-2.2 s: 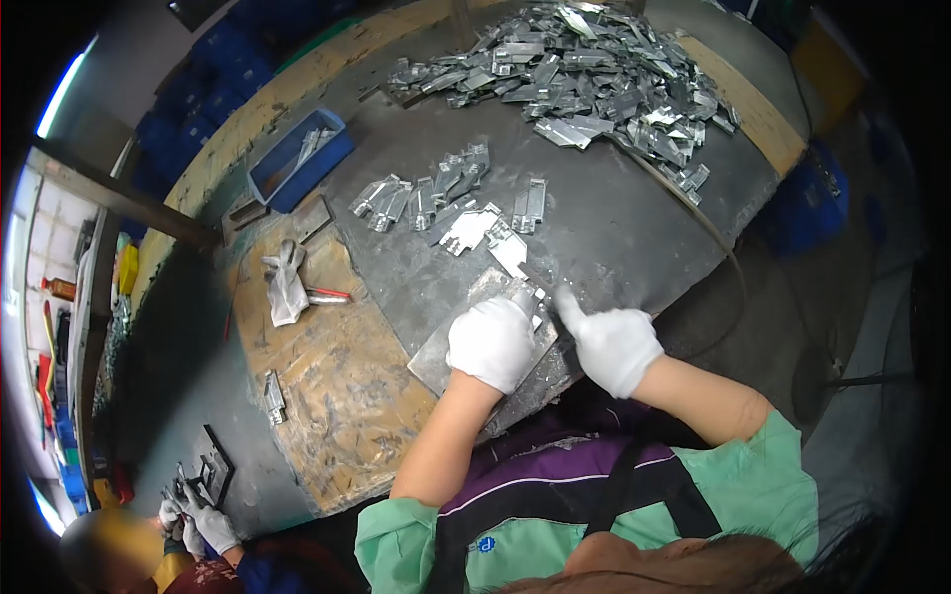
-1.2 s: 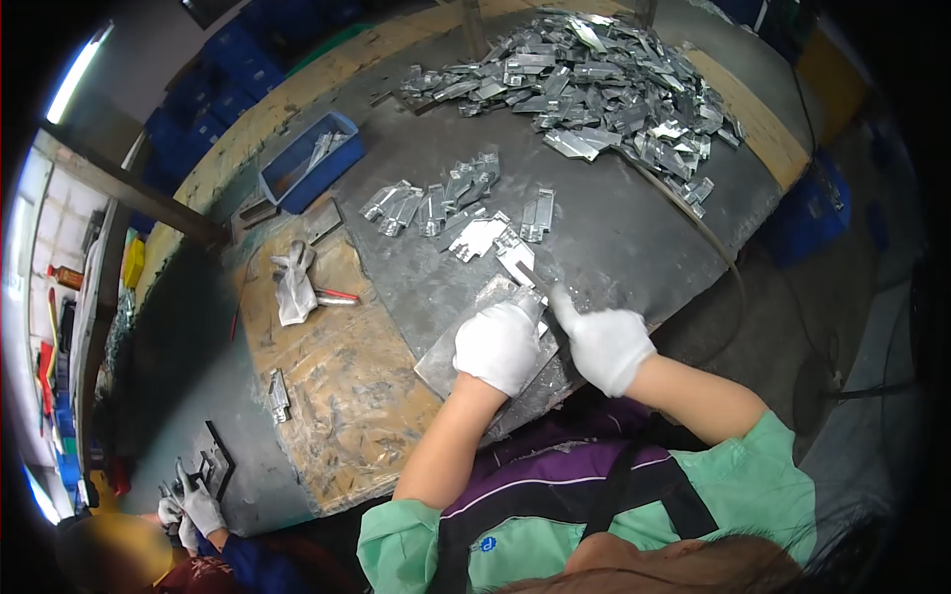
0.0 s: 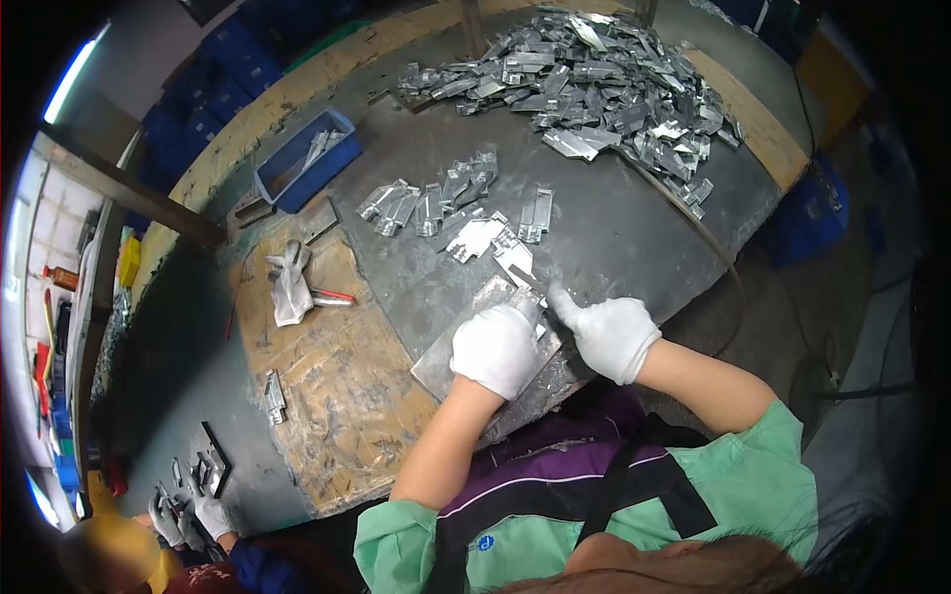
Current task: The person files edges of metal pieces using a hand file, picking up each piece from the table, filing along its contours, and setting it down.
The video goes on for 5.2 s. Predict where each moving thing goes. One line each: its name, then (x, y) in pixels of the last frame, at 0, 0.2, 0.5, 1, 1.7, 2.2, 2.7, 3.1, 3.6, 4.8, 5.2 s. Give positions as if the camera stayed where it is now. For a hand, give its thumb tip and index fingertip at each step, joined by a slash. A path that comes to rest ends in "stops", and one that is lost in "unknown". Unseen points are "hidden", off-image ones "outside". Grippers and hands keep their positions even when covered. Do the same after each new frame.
flat metal hand file: (533, 282) (562, 299) (559, 289) (568, 319) (540, 316) (560, 327) (559, 316) (547, 267) (438, 397) (555, 285) (545, 354)
notched silver metal piece: (529, 307) (530, 310) (531, 307) (529, 307) (528, 315) (530, 310) (528, 311) (472, 307) hidden (269, 396) (269, 396)
notched silver metal piece: (536, 214) (536, 214) (536, 214) (536, 214) (536, 214) (536, 214) (536, 214) (536, 214) (536, 214) (511, 322) (530, 332)
left hand: (525, 327)/(516, 322) (523, 329)/(517, 322) (523, 323)/(516, 322) (524, 326)/(515, 325) (524, 323)/(513, 324) (522, 322)/(510, 322) (526, 321)/(513, 326) (471, 313)/(464, 313) (268, 355)/(255, 347) (524, 318)/(504, 316) (536, 351)/(515, 335)
right hand: (591, 327)/(561, 284) (615, 347)/(587, 307) (614, 346)/(585, 301) (620, 366)/(594, 319) (559, 367)/(553, 322) (599, 382)/(583, 330) (598, 376)/(582, 325) (589, 342)/(564, 262) (524, 433)/(504, 358) (586, 337)/(579, 293) (594, 399)/(567, 345)

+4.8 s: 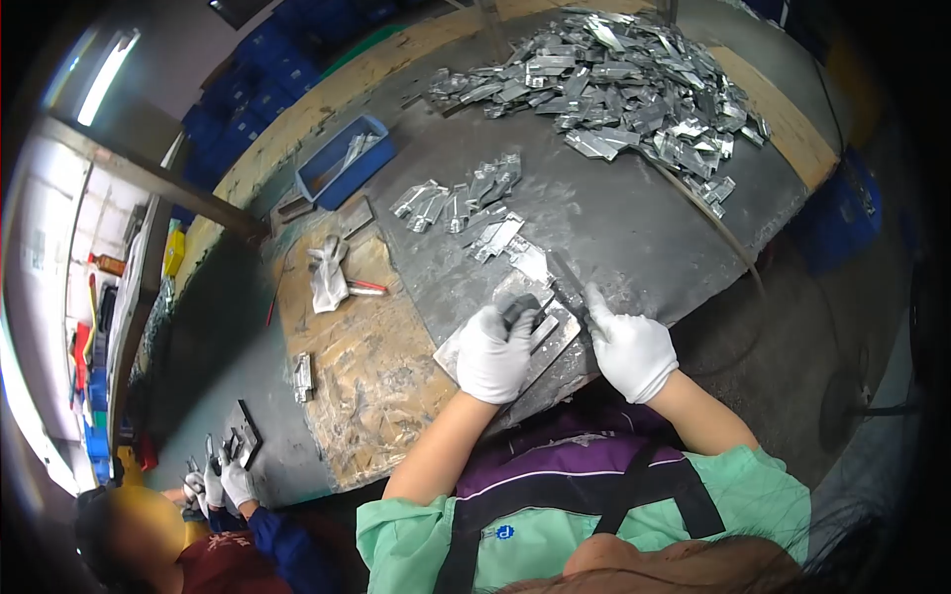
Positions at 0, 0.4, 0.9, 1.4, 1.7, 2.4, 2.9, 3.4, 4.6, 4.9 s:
flat metal hand file: (568, 279) (549, 341) (518, 313) (516, 307) (509, 290) (515, 305) (512, 293) (530, 306) (578, 295) (573, 321)
notched silver metal piece: (522, 312) (543, 323) (528, 320) (534, 321) (534, 322) (534, 323) (535, 322) (535, 323) (545, 308) (549, 309)
left hand: (534, 308)/(517, 306) (549, 341)/(529, 326) (546, 341)/(528, 326) (540, 336)/(524, 323) (543, 338)/(528, 324) (547, 344)/(531, 329) (545, 345)/(529, 326) (543, 343)/(530, 325) (526, 323)/(523, 322) (536, 319)/(530, 317)
right hand: (597, 329)/(590, 287) (596, 388)/(569, 333) (571, 368)/(543, 319) (570, 365)/(546, 311) (562, 347)/(539, 296) (570, 362)/(541, 308) (564, 345)/(537, 291) (589, 370)/(561, 314) (592, 316)/(584, 313) (611, 365)/(597, 321)

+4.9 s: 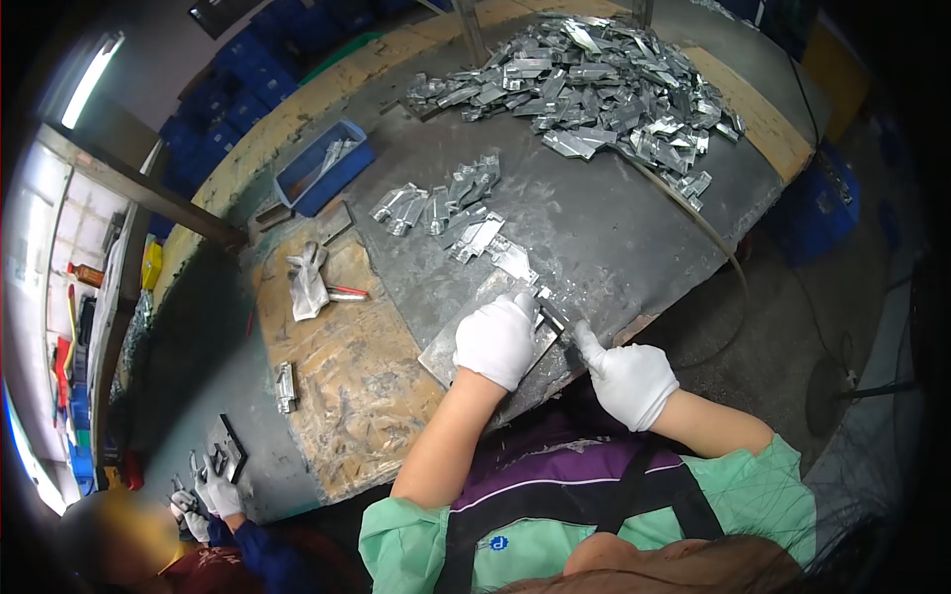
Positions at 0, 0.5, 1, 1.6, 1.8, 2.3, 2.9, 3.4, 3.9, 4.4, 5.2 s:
flat metal hand file: (559, 316) (555, 316) (546, 290) (550, 303) (541, 280) (526, 270) (561, 291) (544, 290) (526, 285) (543, 319) (551, 229)
notched silver metal piece: (533, 306) (529, 303) (532, 303) (529, 300) (531, 301) (529, 302) (533, 301) (528, 297) (528, 304) (532, 300) (456, 297)
left hand: (521, 316)/(515, 314) (525, 309)/(517, 310) (523, 312)/(519, 310) (524, 315)/(519, 309) (525, 317)/(521, 312) (524, 314)/(518, 310) (522, 316)/(519, 313) (523, 312)/(518, 310) (522, 313)/(516, 311) (523, 315)/(513, 314) (454, 294)/(446, 312)
right hand: (599, 359)/(582, 315) (600, 360)/(581, 314) (592, 333)/(569, 289) (594, 347)/(572, 301) (588, 328)/(563, 284) (578, 314)/(550, 273) (616, 341)/(586, 298) (594, 334)/(568, 292) (548, 331)/(542, 296) (560, 356)/(549, 313) (591, 298)/(568, 241)

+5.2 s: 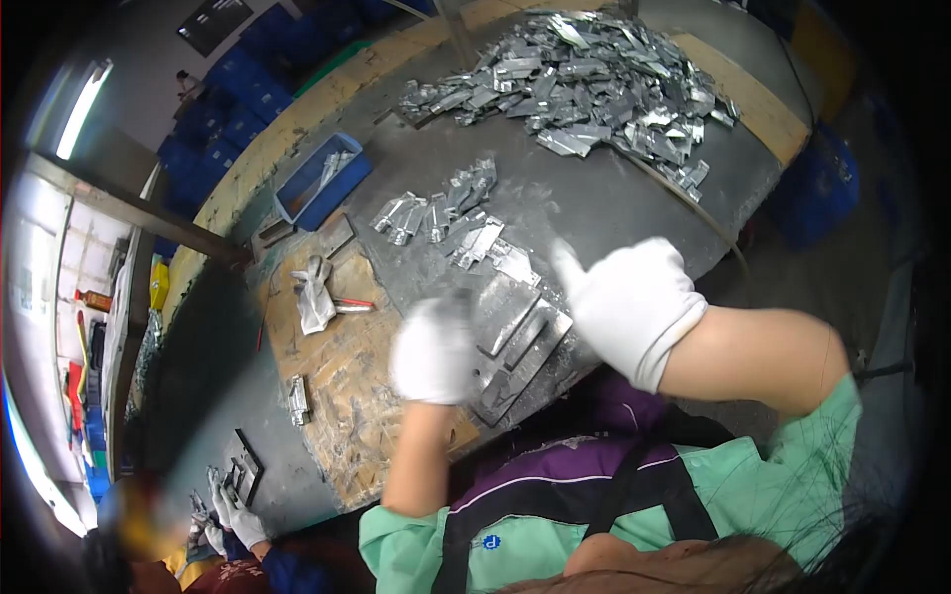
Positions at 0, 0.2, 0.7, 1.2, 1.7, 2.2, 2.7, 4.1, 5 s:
flat metal hand file: (547, 233) (441, 240) (408, 249) (506, 268) (503, 306) (572, 309) (524, 338) (519, 333) (495, 288)
notched silver metal piece: (459, 304) (289, 349) (283, 390) stops
notched silver metal piece: (403, 217) (403, 217) (403, 217) (396, 222) (489, 325) (497, 298) (534, 320) (529, 319) (525, 319)
left hand: (457, 302)/(451, 319) (291, 344)/(283, 355) (373, 242)/(358, 217) (406, 225)/(391, 232) (492, 293)/(503, 291) (516, 297)/(510, 291) (536, 332)/(522, 320) stops
right hand: (590, 300)/(565, 244) (514, 328)/(531, 292) (490, 381)/(483, 321) (555, 335)/(524, 275) (509, 354)/(500, 307) (592, 340)/(588, 312) (594, 386)/(554, 343) (574, 378)/(542, 329) (557, 340)/(526, 289)

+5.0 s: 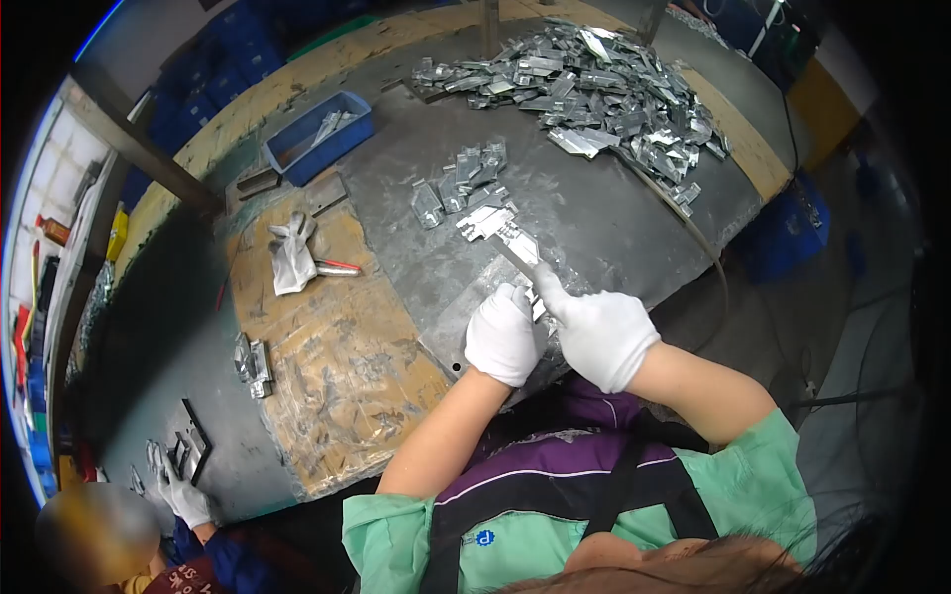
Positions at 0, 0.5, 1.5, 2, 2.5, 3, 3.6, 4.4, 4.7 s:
flat metal hand file: (516, 260) (539, 277) (525, 266) (521, 267) (537, 304) (527, 259) (574, 275) (563, 292) (560, 293)
notched silver metal piece: (530, 298) (533, 294) (530, 294) (530, 303) (535, 297) (531, 301) (545, 285) stops
left hand: (536, 314)/(524, 304) (538, 314)/(526, 303) (538, 310)/(528, 304) (539, 320)/(526, 305) (542, 323)/(526, 306) (520, 316)/(524, 307) (534, 294)/(527, 295) stops
right hand: (573, 319)/(548, 264) (592, 342)/(570, 286) (578, 321)/(556, 267) (586, 329)/(559, 278) (600, 362)/(570, 311) (528, 311)/(532, 275) (594, 315)/(595, 280) (605, 342)/(587, 295) (601, 334)/(581, 286)

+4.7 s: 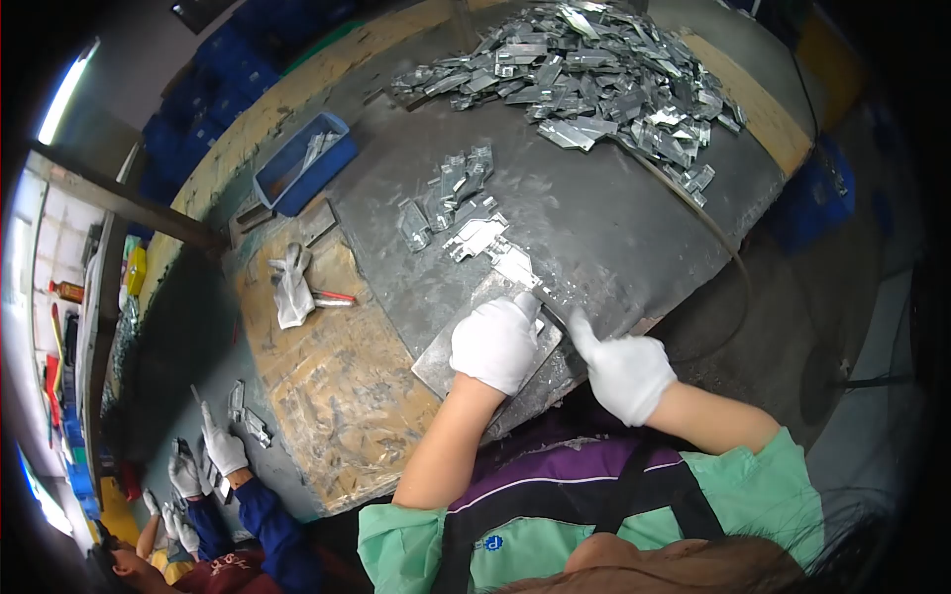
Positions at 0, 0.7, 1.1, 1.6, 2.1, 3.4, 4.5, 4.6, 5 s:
flat metal hand file: (553, 313) (529, 272) (527, 270) (542, 285) (562, 292) (540, 282) (551, 330) (542, 322) (556, 309)
right hand: (599, 356)/(575, 304) (580, 324)/(557, 276) (579, 323)/(555, 277) (589, 341)/(565, 292) (611, 340)/(582, 294) (601, 325)/(566, 283) (574, 380)/(564, 324) (569, 373)/(558, 321) (604, 364)/(582, 312)

